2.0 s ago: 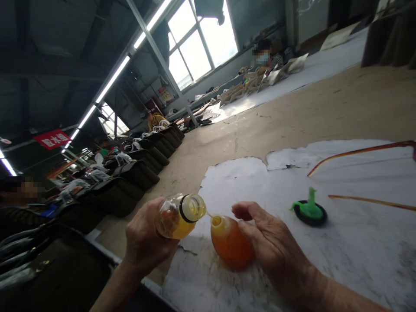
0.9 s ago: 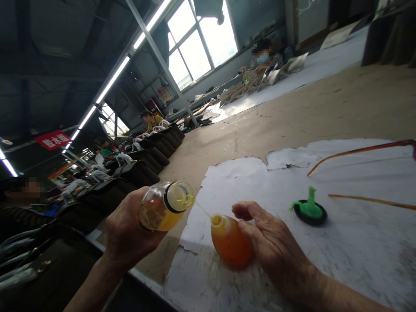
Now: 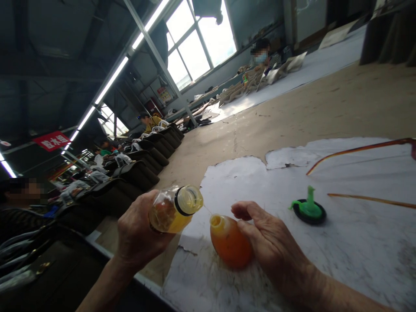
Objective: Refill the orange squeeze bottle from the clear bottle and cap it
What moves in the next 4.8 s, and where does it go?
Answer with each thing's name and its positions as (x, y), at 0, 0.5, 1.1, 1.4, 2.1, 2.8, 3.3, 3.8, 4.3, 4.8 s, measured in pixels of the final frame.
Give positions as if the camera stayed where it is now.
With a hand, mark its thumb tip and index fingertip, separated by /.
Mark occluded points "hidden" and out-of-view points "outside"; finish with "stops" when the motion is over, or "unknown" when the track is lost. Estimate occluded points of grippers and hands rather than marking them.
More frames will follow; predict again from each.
clear plastic bottle with dark label: (167, 212) (172, 224) (158, 209) (165, 216) (168, 225) (156, 220) (167, 220) (167, 224) (164, 225) (164, 223)
left hand: (178, 215)/(163, 195) (181, 227)/(171, 208) (167, 213)/(152, 193) (175, 218)/(160, 198) (180, 225)/(170, 208) (164, 221)/(153, 201) (177, 223)/(167, 205) (177, 226)/(169, 210) (168, 219)/(164, 208) (173, 223)/(163, 208)
right hand: (241, 217)/(231, 210) (243, 220)/(231, 211) (242, 219)/(231, 210) (243, 220)/(231, 211) (245, 220)/(232, 211) (243, 220)/(232, 211) (244, 221)/(231, 211) (244, 221)/(232, 211) (245, 220)/(232, 211) (241, 226)/(230, 212)

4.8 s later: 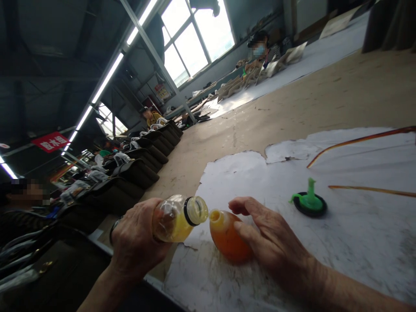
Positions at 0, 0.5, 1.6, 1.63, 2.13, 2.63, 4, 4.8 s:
clear plastic bottle with dark label: (162, 220) (165, 222) (144, 188) (145, 185) (166, 213) (167, 219) (154, 191) (168, 191)
left hand: (172, 220)/(161, 205) (173, 220)/(165, 206) (156, 196)/(134, 170) (157, 194)/(134, 168) (172, 216)/(161, 197) (175, 220)/(166, 205) (171, 186)/(163, 181) unknown
right hand: (240, 220)/(229, 207) (236, 233)/(228, 212) (235, 232)/(229, 216) (235, 231)/(229, 216) (236, 232)/(229, 214) (236, 235)/(229, 216) (233, 240)/(228, 213) unknown

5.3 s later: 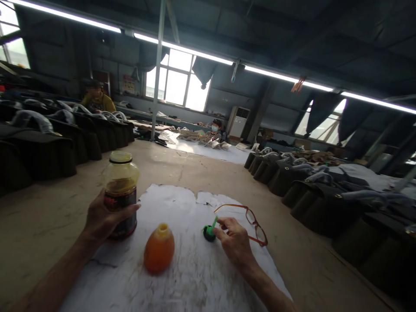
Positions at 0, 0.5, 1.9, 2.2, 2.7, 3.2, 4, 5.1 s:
green nozzle cap: (211, 229) (216, 221) (219, 234) (224, 241) (231, 230) (222, 208) (163, 216) (163, 221)
black bottle cap: (209, 235) (213, 226) (213, 239) (217, 247) (215, 260) (208, 279) (189, 272) (189, 272)
left hand: (138, 203)/(123, 188) (139, 202)/(125, 188) (218, 272)/(201, 240) (229, 256)/(222, 233) (225, 271)/(216, 247) (219, 301)/(210, 262) (153, 276)/(148, 261) (166, 254)/(166, 227)
right hand: (213, 221)/(217, 221) (215, 214)/(217, 219) (221, 227)/(221, 233) (227, 235)/(226, 240) (235, 225)/(234, 223) (227, 203)/(225, 202) (166, 211)/(164, 212) (163, 223)/(159, 225)

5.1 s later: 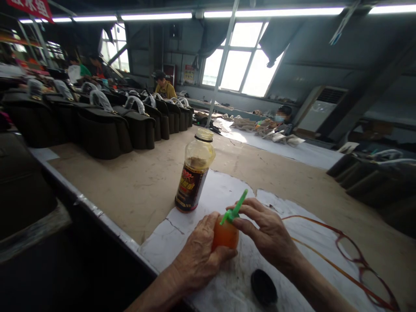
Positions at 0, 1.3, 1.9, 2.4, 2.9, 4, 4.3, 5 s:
orange squeeze bottle: (225, 237) (226, 239) (226, 239) (226, 237) (231, 255) (219, 311) outside outside
green nozzle cap: (233, 212) (235, 215) (236, 217) (244, 211) (266, 225) (257, 276) (266, 299) hidden
left hand: (231, 248)/(230, 218) (231, 252)/(230, 227) (236, 252)/(232, 227) (241, 258)/(230, 225) (216, 217)/(244, 238) (203, 260)/(217, 263) (215, 249)/(245, 290) (208, 258)/(217, 275)
right hand: (234, 216)/(228, 216) (235, 227)/(227, 211) (235, 229)/(233, 200) (237, 215)/(234, 215) (253, 230)/(254, 236) (247, 279)/(251, 288) (265, 310)/(249, 266) unknown

